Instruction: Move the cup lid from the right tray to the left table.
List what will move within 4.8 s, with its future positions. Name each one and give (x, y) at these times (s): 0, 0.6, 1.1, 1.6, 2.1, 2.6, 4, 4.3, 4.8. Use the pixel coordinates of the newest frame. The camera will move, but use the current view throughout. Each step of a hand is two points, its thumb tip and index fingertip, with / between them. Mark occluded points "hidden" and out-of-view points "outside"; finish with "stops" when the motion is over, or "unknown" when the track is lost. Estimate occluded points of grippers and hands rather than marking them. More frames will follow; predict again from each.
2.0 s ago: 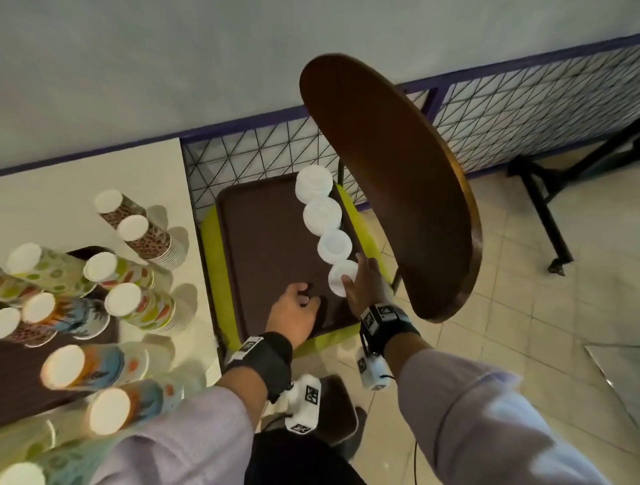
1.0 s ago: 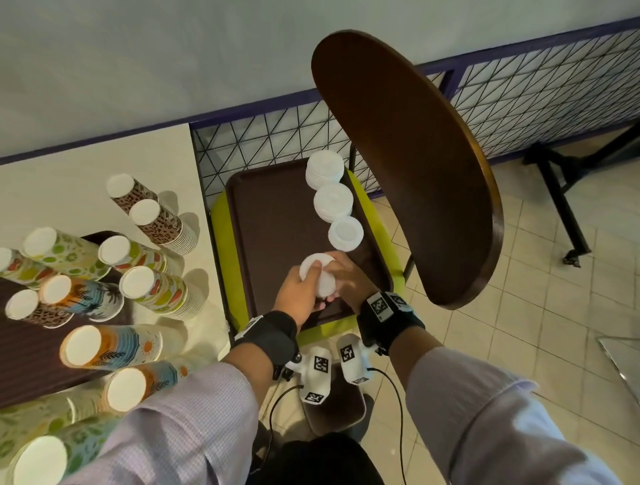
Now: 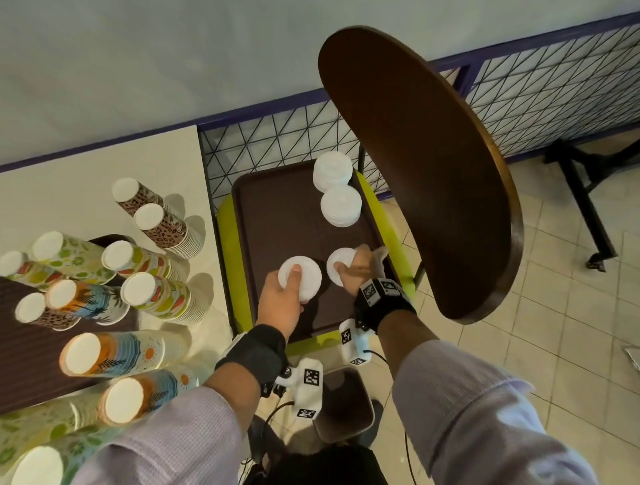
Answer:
stack of white cup lids: (300, 278) (215, 328) outside outside outside outside outside hidden hidden
stack of white cup lids: (342, 266) (303, 290) outside outside outside outside outside hidden hidden
left hand: (294, 266)/(290, 270) (200, 308)/(205, 289) outside outside outside outside outside outside outside/(74, 382)
right hand: (336, 264)/(356, 256) (300, 278)/(300, 255) outside outside outside outside outside outside (175, 347)/(172, 327)

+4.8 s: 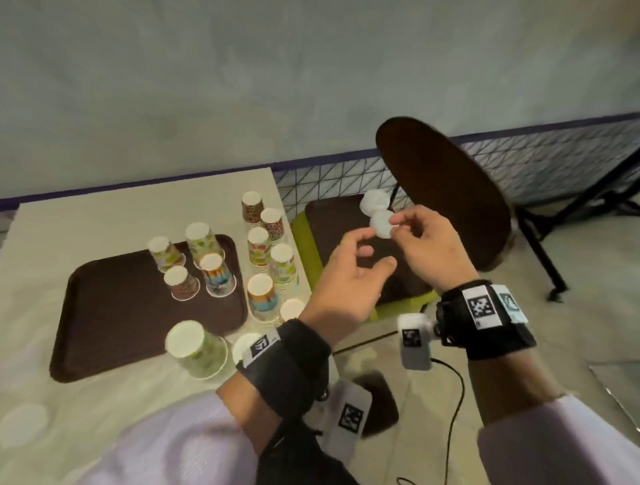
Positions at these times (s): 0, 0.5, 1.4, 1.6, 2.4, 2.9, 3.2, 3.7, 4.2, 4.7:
stack of large white cup lids: (383, 223) (383, 223) (378, 220) (379, 223) (378, 251) (366, 244) (355, 242) (349, 248) stops
stack of large white cup lids: (375, 202) (375, 202) (375, 202) (375, 202) (375, 202) (375, 202) (375, 202) (371, 199) (370, 219) (369, 223)
left hand: (394, 255)/(378, 227) (408, 242)/(391, 235) (361, 260)/(359, 259) (359, 258)/(357, 256) (368, 241)/(355, 245) (377, 222)/(367, 232) (365, 217)/(348, 231) (355, 226)/(340, 232) (347, 224)/(334, 231) (348, 226)/(334, 234)
right hand: (393, 231)/(390, 224) (411, 234)/(420, 218) (380, 218)/(392, 210) (378, 225)/(388, 214) (377, 250)/(382, 234) (372, 229)/(366, 224) (379, 210)/(379, 201) (368, 203)/(376, 181) (363, 213)/(369, 206) (366, 221)/(382, 205)

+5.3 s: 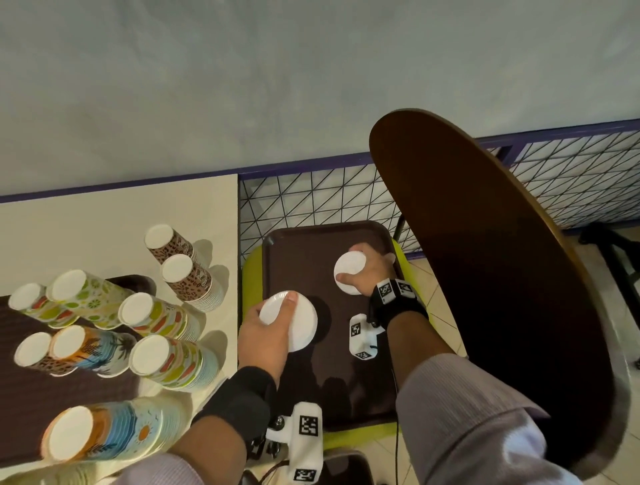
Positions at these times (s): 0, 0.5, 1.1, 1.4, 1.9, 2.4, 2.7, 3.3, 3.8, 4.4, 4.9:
stack of large white cup lids: (289, 320) (283, 383) hidden hidden hidden outside outside outside outside outside outside
stack of large white cup lids: (351, 272) (374, 304) outside hidden hidden outside outside outside outside stops
left hand: (290, 290)/(274, 299) (291, 333)/(284, 336) unknown
right hand: (341, 280)/(353, 254) (364, 289)/(387, 272) outside unknown

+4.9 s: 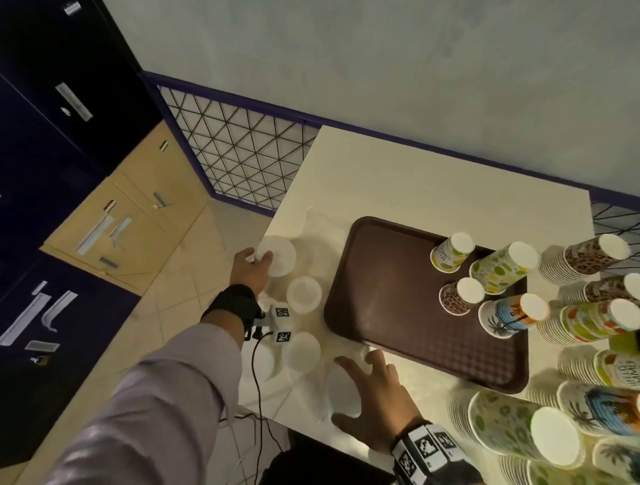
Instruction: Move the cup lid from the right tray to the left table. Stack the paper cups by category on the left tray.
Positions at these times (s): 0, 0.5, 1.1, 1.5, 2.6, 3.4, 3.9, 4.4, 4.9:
stack of large green-patterned cups: (518, 428) (518, 428) (518, 428) (518, 428) (489, 422) (499, 398) (504, 414) (514, 421) (494, 388)
stack of large green-patterned cups: (545, 473) (545, 473) (545, 473) (545, 473) (545, 473) (545, 473) (576, 484) (546, 465) (585, 433)
left hand: (270, 253)/(252, 251) (274, 255)/(267, 264) (291, 242)/(273, 227) (446, 368)/(451, 334) (525, 463)/(490, 401) (534, 468)/(514, 402) outside/(521, 419) outside/(523, 422) (561, 476)/(497, 388)
right hand: (332, 419)/(338, 355) (342, 419)/(340, 363) (350, 411)/(358, 364) (495, 425)/(490, 404) (566, 473)/(553, 431) outside outside/(608, 478) outside/(574, 458) outside/(606, 434)

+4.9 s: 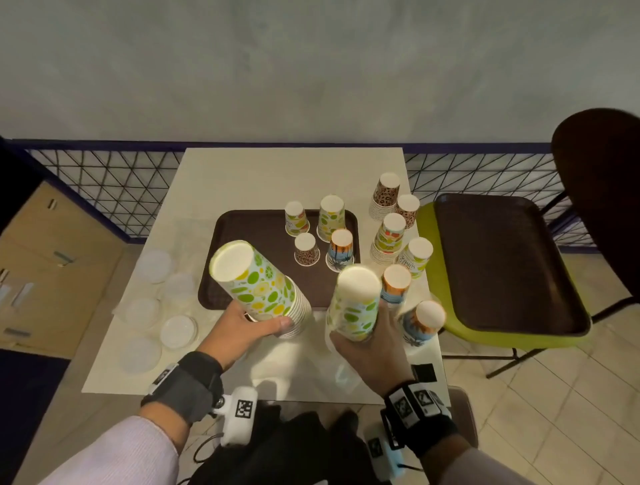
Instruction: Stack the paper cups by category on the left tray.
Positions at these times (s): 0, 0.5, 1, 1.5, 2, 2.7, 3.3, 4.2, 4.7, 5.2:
stack of large green-patterned cups: (259, 287) (217, 226) (216, 210) (234, 211) (241, 212) (270, 205) (348, 134) (335, 175) stops
stack of large green-patterned cups: (354, 304) (361, 173) (336, 173) (339, 196) (336, 201) (332, 221) stops
left hand: (290, 322)/(281, 292) (241, 257)/(240, 235) (242, 240)/(242, 215) (255, 238)/(253, 214) (265, 239)/(261, 211) (279, 244)/(273, 205) (268, 255)/(254, 228) (320, 300)/(319, 274) (385, 315)/(373, 270) (403, 315)/(392, 279)
right hand: (332, 338)/(362, 299) (323, 186)/(362, 174) (312, 187)/(344, 172) (319, 210)/(345, 191) (321, 199)/(345, 176) (259, 232)/(275, 201) (321, 153)/(361, 137) (383, 196)/(388, 176) (416, 345)/(443, 308) (402, 346)/(422, 320)

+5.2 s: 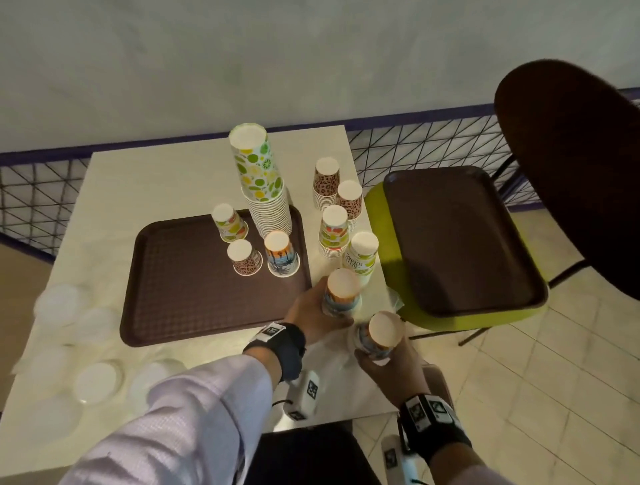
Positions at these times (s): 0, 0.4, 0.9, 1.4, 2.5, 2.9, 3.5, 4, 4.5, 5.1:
stack of blue-orange palm cups: (341, 294) (350, 302) (297, 296) (180, 270) (240, 253) (273, 176) (269, 219) stops
stack of blue-orange palm cups: (379, 336) (407, 335) (414, 335) (296, 214) (281, 261) stops
stack of small fruit-patterned cups: (360, 256) (360, 256) (360, 256) (360, 256) (360, 256) (360, 256) (360, 256) (362, 256) (386, 264) (334, 264)
left hand: (355, 322)/(341, 280) (361, 330)/(350, 286) (324, 327)/(303, 293) (217, 293)/(196, 264) (248, 295)/(229, 244) (231, 297)/(207, 259) (257, 301)/(250, 285) (346, 294)/(328, 261) (383, 297)/(351, 258) (343, 296)/(336, 270)
right hand: (358, 356)/(376, 322) (374, 355)/(384, 334) (375, 362)/(387, 336) (271, 241)/(301, 211) (225, 288)/(231, 246) (244, 211)/(273, 180) (286, 254)/(304, 222) (353, 265)/(362, 232) (397, 270)/(405, 241) (331, 279)/(344, 228)

